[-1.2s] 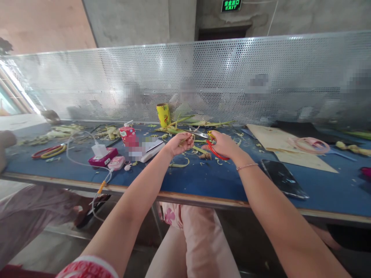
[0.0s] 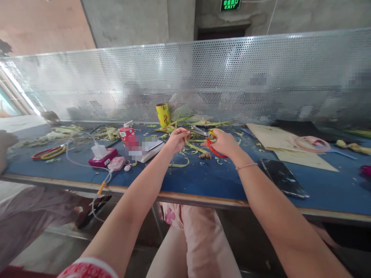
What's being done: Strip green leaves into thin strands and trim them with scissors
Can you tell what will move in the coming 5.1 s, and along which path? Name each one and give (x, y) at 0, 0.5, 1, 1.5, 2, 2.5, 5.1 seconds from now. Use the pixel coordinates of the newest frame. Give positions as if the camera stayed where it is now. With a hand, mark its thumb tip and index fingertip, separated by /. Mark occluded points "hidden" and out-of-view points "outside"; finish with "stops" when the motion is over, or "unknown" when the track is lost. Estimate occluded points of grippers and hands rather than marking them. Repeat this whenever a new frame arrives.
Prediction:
red and yellow scissors with darker blades: (210, 139) (211, 138) (211, 139) (211, 139) (211, 139) (211, 140) (239, 144)
red and yellow scissors with shiny blades: (54, 151) (54, 151) (54, 151) (54, 151) (54, 151) (54, 151) (187, 130)
left hand: (190, 132)/(186, 132) (190, 132)/(187, 131) (191, 132)/(187, 131) (193, 133)/(189, 133) (192, 133)/(187, 133) (192, 133)/(187, 134) (178, 151)/(177, 155)
right hand: (203, 143)/(212, 140) (205, 143)/(212, 141) (204, 143)/(213, 141) (204, 144)/(212, 141) (204, 144)/(212, 142) (204, 145)/(211, 141) (178, 149)/(177, 133)

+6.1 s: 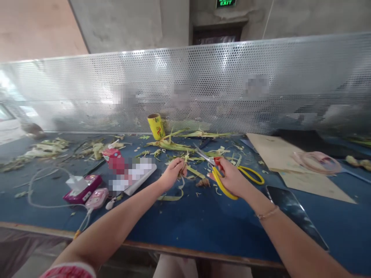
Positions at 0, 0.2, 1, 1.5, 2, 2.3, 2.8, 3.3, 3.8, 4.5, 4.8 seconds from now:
red and yellow scissors with shiny blades: (216, 166) (214, 170) (213, 176) (214, 177) (213, 177) (211, 177) (212, 174) (210, 178) stops
left hand: (185, 161)/(183, 167) (184, 161)/(181, 166) (186, 167)/(186, 171) (186, 167)/(185, 172) (189, 168)/(186, 172) (193, 167)/(190, 171) (188, 166)/(191, 167) (187, 163)/(185, 168) (190, 169)/(187, 170) stops
right hand: (208, 173)/(214, 168) (210, 175)/(214, 169) (206, 181)/(216, 180) (205, 183)/(215, 183) (205, 182)/(220, 184) (205, 183)/(217, 183) (206, 179)/(211, 180) (205, 185)/(211, 181) stops

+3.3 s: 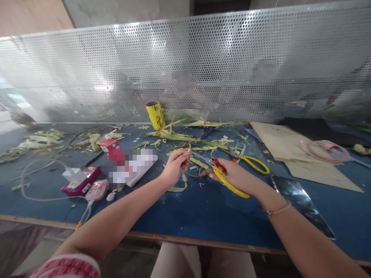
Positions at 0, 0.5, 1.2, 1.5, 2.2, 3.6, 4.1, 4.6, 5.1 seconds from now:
small green leaf strip: (189, 153) (192, 157) (190, 157) (190, 156) (191, 161) (189, 164) stops
left hand: (190, 153)/(188, 158) (193, 159)/(190, 161) (194, 160)/(192, 163) (194, 160)/(190, 163) (195, 163)/(188, 166) (191, 167)/(184, 170) (190, 169)/(187, 170) (190, 169)/(184, 173) (196, 163)/(191, 165)

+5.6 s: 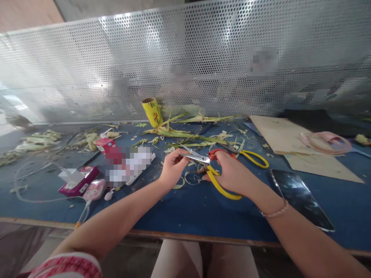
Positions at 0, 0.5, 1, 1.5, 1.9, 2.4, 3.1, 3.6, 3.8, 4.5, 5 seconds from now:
small green leaf strip: (187, 157) (184, 155) (183, 154) (184, 157) (184, 158) (184, 164) (184, 165) (184, 166) (183, 165) (183, 158) (183, 157)
left hand: (191, 157)/(191, 158) (188, 156)/(189, 160) (188, 157)/(187, 158) (190, 158)/(187, 159) (189, 159)/(186, 161) (188, 160)/(184, 161) (187, 160)/(182, 162) (188, 159)/(180, 164) (187, 158)/(180, 163) (184, 151)/(183, 153) (185, 151)/(185, 153)
right hand: (206, 173)/(215, 166) (206, 172)/(214, 169) (203, 175)/(212, 168) (204, 175)/(211, 168) (201, 173)/(209, 169) (200, 178)/(210, 172) (198, 178)/(206, 176) (207, 172)/(208, 181) (203, 169)/(205, 180) (207, 173)/(212, 163) (206, 174)/(214, 170)

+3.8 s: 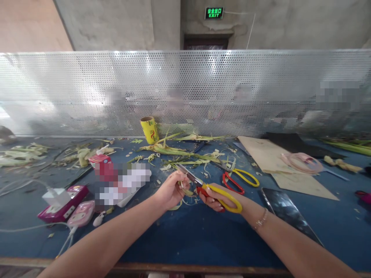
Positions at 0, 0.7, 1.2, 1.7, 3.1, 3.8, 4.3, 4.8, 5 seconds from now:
red and yellow scissors with shiny blades: (205, 187) (211, 182) (210, 183) (211, 185) (215, 179) (214, 183) stops
small green leaf strip: (183, 184) (183, 176) (183, 175) (187, 174) (186, 170) (189, 172) stops
left hand: (187, 177)/(180, 181) (184, 169)/(183, 172) (185, 169)/(184, 171) (190, 176)/(190, 179) (186, 172)/(186, 175) (191, 176)/(191, 177) (192, 178)/(191, 182) stops
right hand: (203, 188)/(205, 200) (206, 192)/(209, 181) (205, 193)/(212, 189) (206, 197)/(211, 187) (211, 189)/(215, 182) (210, 195)/(214, 183) (210, 194)/(214, 186) (210, 195)/(212, 183) (211, 194)/(215, 186)

